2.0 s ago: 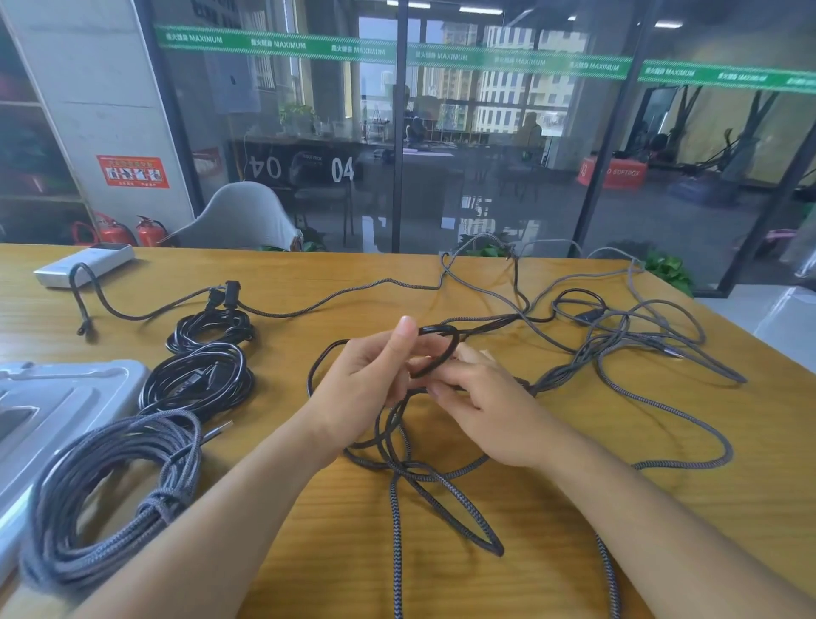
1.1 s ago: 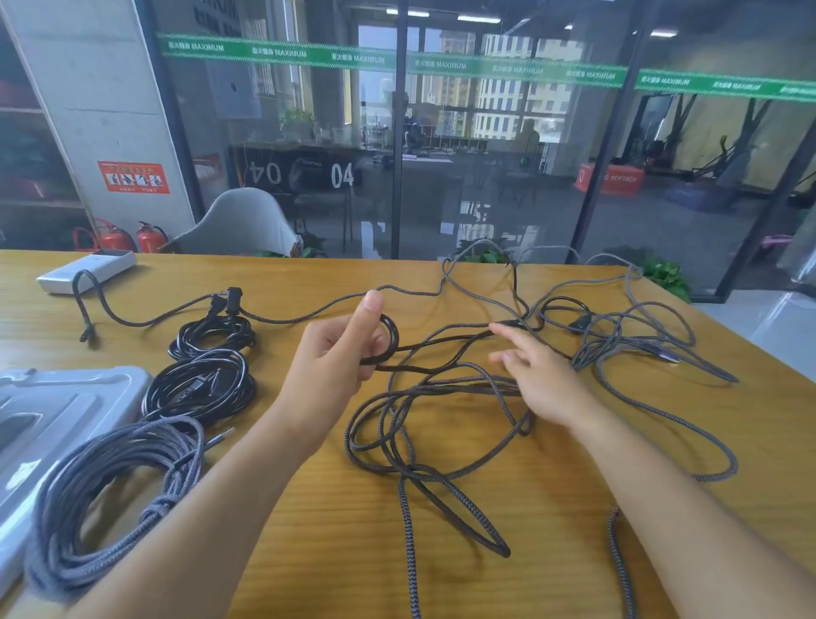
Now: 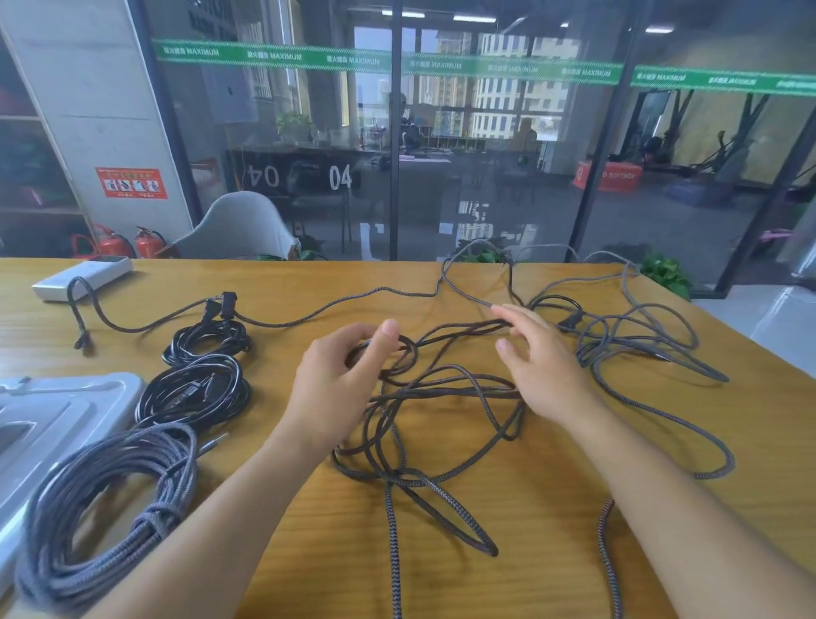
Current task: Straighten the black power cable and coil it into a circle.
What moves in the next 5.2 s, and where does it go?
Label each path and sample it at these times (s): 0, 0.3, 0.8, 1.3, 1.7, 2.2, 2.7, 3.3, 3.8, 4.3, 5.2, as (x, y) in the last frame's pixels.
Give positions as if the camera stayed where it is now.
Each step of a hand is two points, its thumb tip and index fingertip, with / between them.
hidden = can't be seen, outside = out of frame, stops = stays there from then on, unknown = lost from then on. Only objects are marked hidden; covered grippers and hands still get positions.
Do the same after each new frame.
black power cable: (421, 376) (405, 379) (417, 373) (412, 376) (430, 375) (429, 384) (403, 388) (418, 401) (413, 392) (393, 370) (425, 370)
left hand: (391, 321)/(402, 348) (338, 290)/(345, 351) (388, 318)/(398, 337) (381, 335)/(385, 351) (404, 359)/(409, 375) (387, 315)/(409, 328) (351, 298)/(386, 342) (420, 364)/(443, 367) (394, 315)/(427, 346) (363, 296)/(441, 329) (401, 307)/(442, 386)
right hand: (501, 340)/(489, 307) (498, 351)/(491, 303) (480, 332)/(458, 304) (455, 337)/(439, 310) (473, 317)/(453, 316) (460, 345)/(449, 315) (442, 386)/(417, 364) (444, 341)/(410, 341) (436, 353)/(413, 370) (401, 383)/(387, 429) (471, 319)/(507, 362)

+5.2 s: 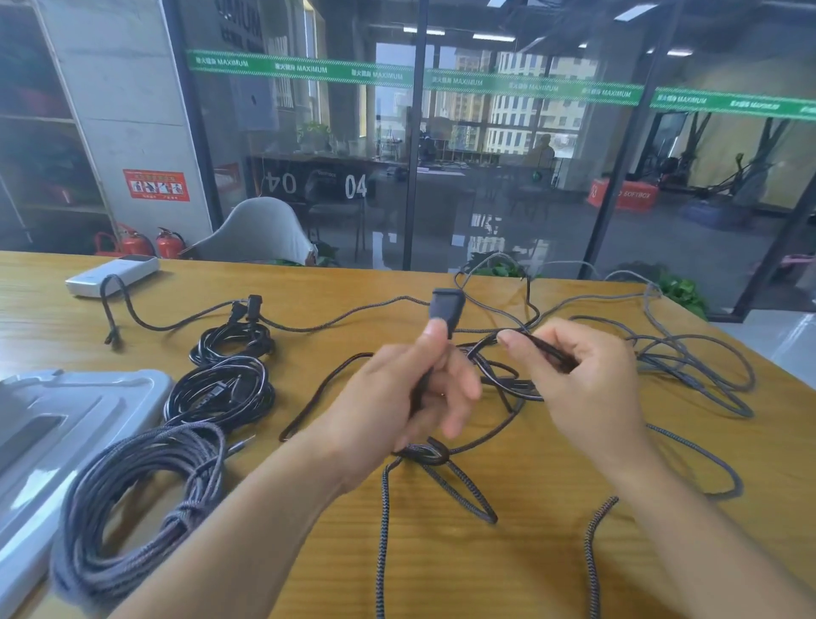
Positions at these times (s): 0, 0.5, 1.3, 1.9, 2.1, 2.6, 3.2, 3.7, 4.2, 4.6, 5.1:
black power cable: (459, 383) (441, 393) (428, 385) (432, 370) (460, 378) (472, 395) (422, 370) (392, 368) (424, 345) (412, 346) (478, 382)
left hand: (440, 319)/(479, 400) (446, 333)/(497, 371) (426, 308)/(449, 373) (397, 282)/(361, 345) (440, 316)/(404, 379) (479, 342)/(453, 408) (397, 312)/(415, 354) (373, 276)/(410, 311) (391, 278)/(371, 331) (367, 271)/(345, 323) (472, 356)/(443, 402)
right hand: (504, 334)/(538, 378) (465, 363)/(444, 388) (429, 411)/(435, 467) (511, 381)/(513, 400) (498, 340)/(512, 368) (507, 354)/(465, 347) (418, 409)/(397, 388) (405, 430)/(404, 478) (448, 398)/(484, 410) (552, 342)/(563, 359) (507, 329)/(561, 367)

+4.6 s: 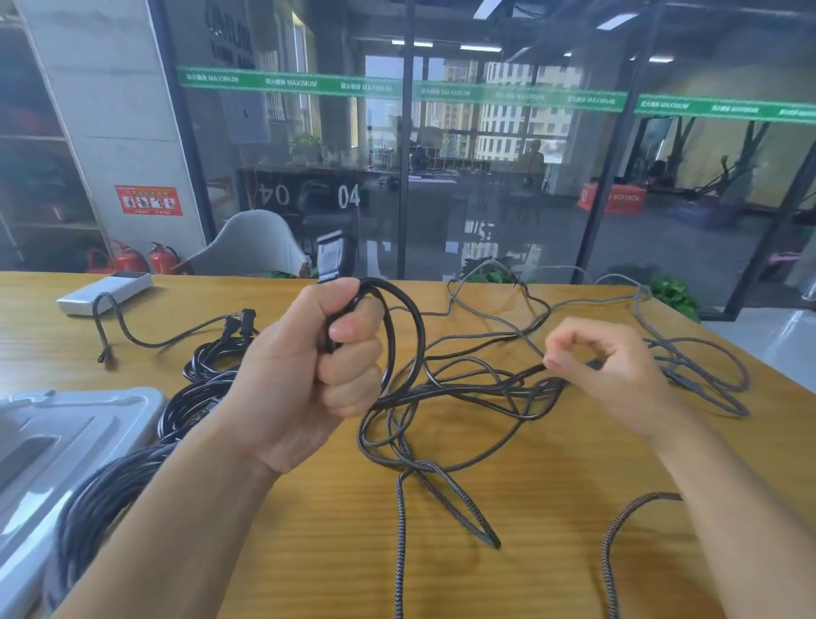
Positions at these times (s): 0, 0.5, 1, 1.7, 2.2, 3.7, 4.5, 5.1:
black power cable: (402, 357) (468, 391) (451, 395) (404, 388) (425, 375) (439, 390) (376, 380) (424, 377)
left hand: (355, 286)/(333, 338) (460, 366)/(432, 413) (466, 357)/(454, 420) (395, 327)/(424, 380) (421, 323)/(411, 384) (454, 335)/(458, 424) (357, 305)/(381, 357) (413, 316)/(402, 377)
right hand: (539, 349)/(552, 365) (496, 337)/(550, 373) (482, 366)/(485, 406) (422, 433)/(425, 475) (433, 437)/(449, 450) (462, 366)/(449, 362) (415, 445)/(395, 456) (441, 444)/(485, 460)

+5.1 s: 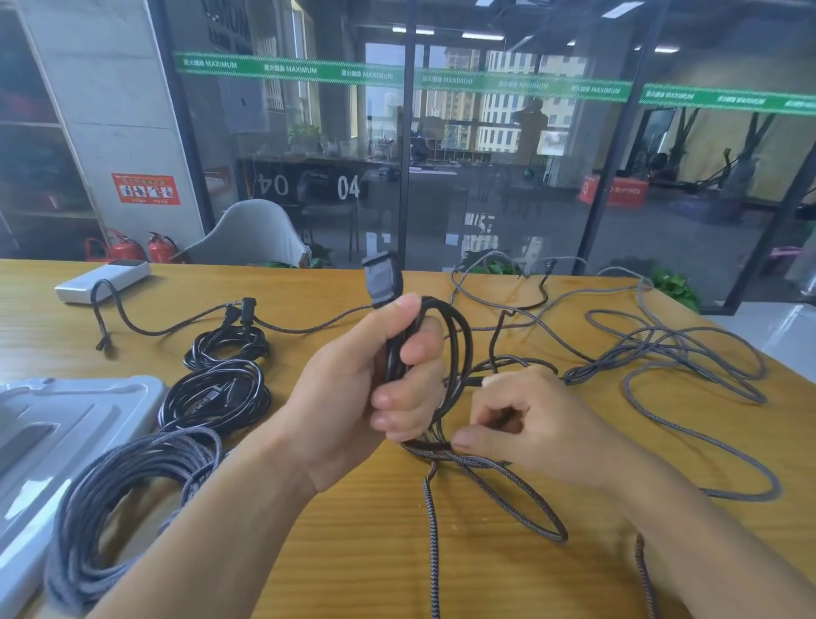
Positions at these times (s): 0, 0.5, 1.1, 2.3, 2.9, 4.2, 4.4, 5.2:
black power cable: (431, 364) (432, 371) (448, 374) (416, 359) (446, 383) (408, 346) (425, 363) (471, 406)
left hand: (422, 301)/(410, 363) (410, 308)/(387, 374) (456, 357)/(436, 413) (409, 300)/(416, 356) (452, 357)/(422, 410) (375, 291)/(366, 343) (404, 299)/(387, 363) (457, 304)/(486, 410)
right hand: (447, 432)/(491, 448) (502, 383)/(510, 390) (510, 328)/(491, 356) (417, 442)/(430, 481) (492, 349)/(534, 350) (491, 373)/(477, 374) (517, 332)/(519, 307) (532, 319)/(479, 358)

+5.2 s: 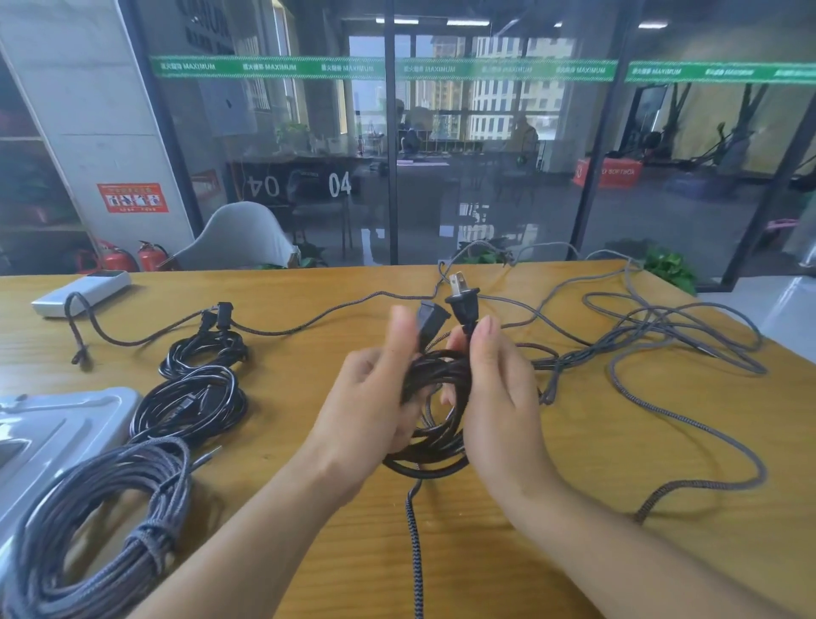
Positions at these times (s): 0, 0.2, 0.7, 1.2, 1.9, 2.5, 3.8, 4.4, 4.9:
black power cable: (431, 402) (434, 400) (444, 402) (425, 396) (391, 388) (398, 383) (398, 368) (391, 368) (399, 373)
left hand: (409, 298)/(445, 405) (393, 312)/(440, 351) (411, 319)/(468, 307) (398, 314)/(438, 305) (345, 300)/(379, 331) (349, 306)/(388, 315) (344, 293)/(382, 312) (331, 287)/(377, 305) (342, 302)/(385, 316)
right hand: (489, 309)/(443, 351) (490, 311)/(450, 343) (469, 308)/(439, 322) (476, 309)/(439, 319) (431, 390)/(386, 382) (412, 352)/(422, 303) (448, 340)/(445, 345) (390, 401)/(389, 370) (407, 392)/(407, 370)

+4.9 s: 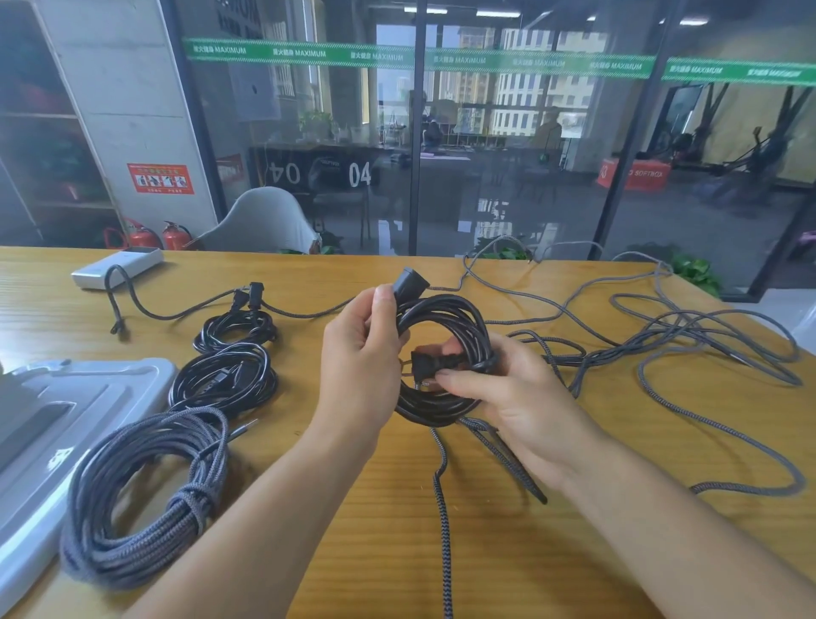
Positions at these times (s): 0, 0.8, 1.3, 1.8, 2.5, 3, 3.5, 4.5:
black power cable: (436, 359) (443, 361) (433, 372) (449, 375) (487, 347) (490, 352) (486, 354) (464, 358)
left hand: (384, 286)/(425, 302) (388, 294)/(424, 315) (381, 297)/(415, 319) (398, 303)/(432, 324) (410, 311)/(437, 311) (458, 359)/(488, 344) (465, 355)/(443, 304) (454, 353)/(437, 318)
right hand: (442, 378)/(443, 357) (421, 385)/(439, 313) (428, 380)/(424, 338) (437, 359)/(455, 356) (510, 313)/(519, 288) (508, 316)/(518, 290) (500, 319)/(509, 298) (497, 328)/(478, 317)

